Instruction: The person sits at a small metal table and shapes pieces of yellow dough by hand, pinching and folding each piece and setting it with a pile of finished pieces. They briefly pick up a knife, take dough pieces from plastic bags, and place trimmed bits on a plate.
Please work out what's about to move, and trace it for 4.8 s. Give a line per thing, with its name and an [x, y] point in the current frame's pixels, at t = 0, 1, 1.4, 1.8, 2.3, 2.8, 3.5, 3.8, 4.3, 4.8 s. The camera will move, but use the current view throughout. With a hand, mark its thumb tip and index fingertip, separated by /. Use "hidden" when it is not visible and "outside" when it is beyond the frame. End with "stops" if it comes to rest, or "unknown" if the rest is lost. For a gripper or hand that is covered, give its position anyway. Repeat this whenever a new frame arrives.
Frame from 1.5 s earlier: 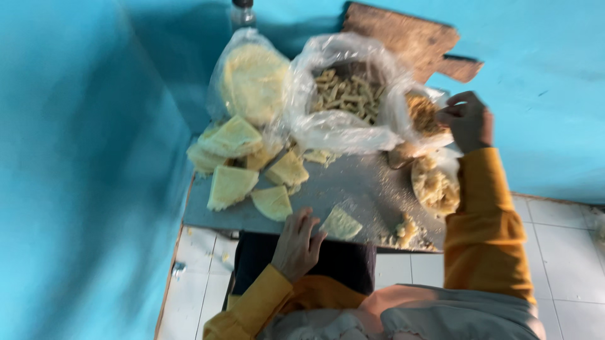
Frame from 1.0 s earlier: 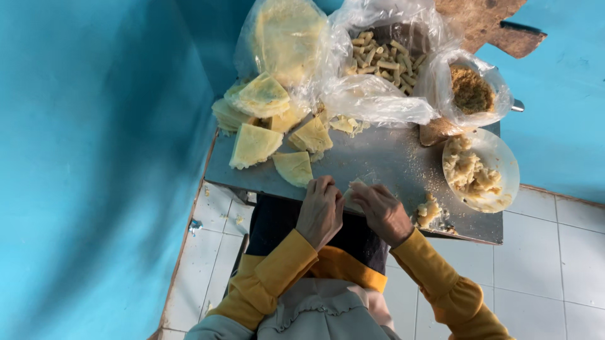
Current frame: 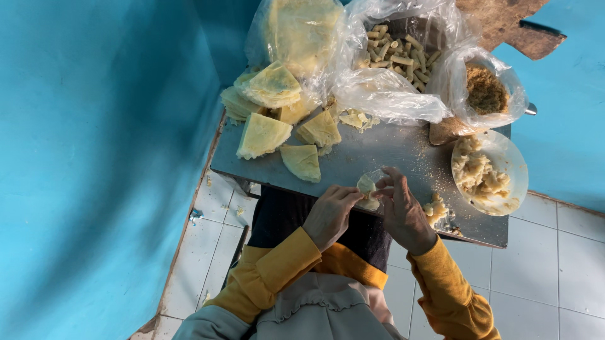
thin yellow dough wrapper: [367, 191] [366, 182] [365, 181] [363, 185] [363, 180] [360, 179] hidden hidden hidden hidden
thin yellow dough wrapper: hidden hidden hidden hidden hidden hidden hidden [301, 157] [391, 145] [360, 198]
left hand: [351, 205]/[361, 195] [356, 201]/[359, 193] [356, 197]/[358, 189] [353, 188]/[356, 183] [350, 190]/[353, 183] [365, 184]/[358, 149] [299, 175]/[298, 152] [295, 175]/[298, 161] [306, 178]/[306, 170] [342, 212]/[345, 196]
right hand: [386, 196]/[385, 170] [370, 198]/[375, 175] [369, 193]/[372, 163] [369, 191]/[376, 153] [370, 186]/[373, 155] [365, 196]/[372, 159] [365, 136]/[366, 99] [306, 158]/[316, 121] [399, 154]/[402, 136] [458, 220]/[448, 200]

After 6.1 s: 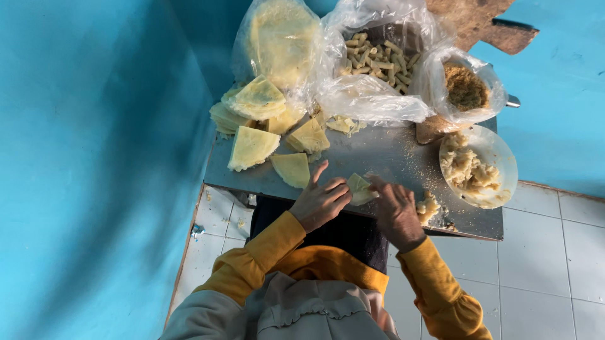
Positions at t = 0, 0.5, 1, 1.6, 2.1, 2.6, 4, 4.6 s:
thin yellow dough wrapper: [360, 189] [358, 193] [358, 194] [351, 191] [349, 195] [354, 195] stops
left hand: [346, 195]/[349, 193] [339, 205]/[347, 197] [342, 206]/[349, 196] [335, 205]/[339, 198] [333, 205]/[337, 198] [337, 207]/[339, 201] [348, 217]/[352, 201] [347, 208]/[351, 201]
right hand: [381, 194]/[373, 173] [376, 194]/[361, 174] [374, 192]/[355, 175] [375, 200]/[356, 191] [441, 84]/[444, 71] [461, 90]/[476, 79] [377, 199]/[377, 172] [374, 207]/[374, 175]

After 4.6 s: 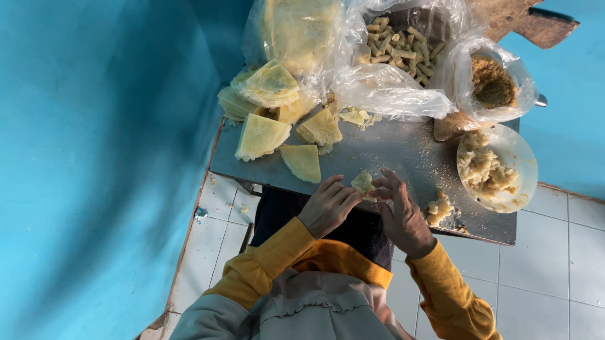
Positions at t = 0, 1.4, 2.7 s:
thin yellow dough wrapper: [364, 185] [365, 175] [358, 169]
left hand: [353, 202]/[359, 195] [354, 189]/[354, 183] [335, 170]/[331, 142]
right hand: [381, 203]/[384, 170] [373, 189]/[374, 159] [369, 179]/[370, 148]

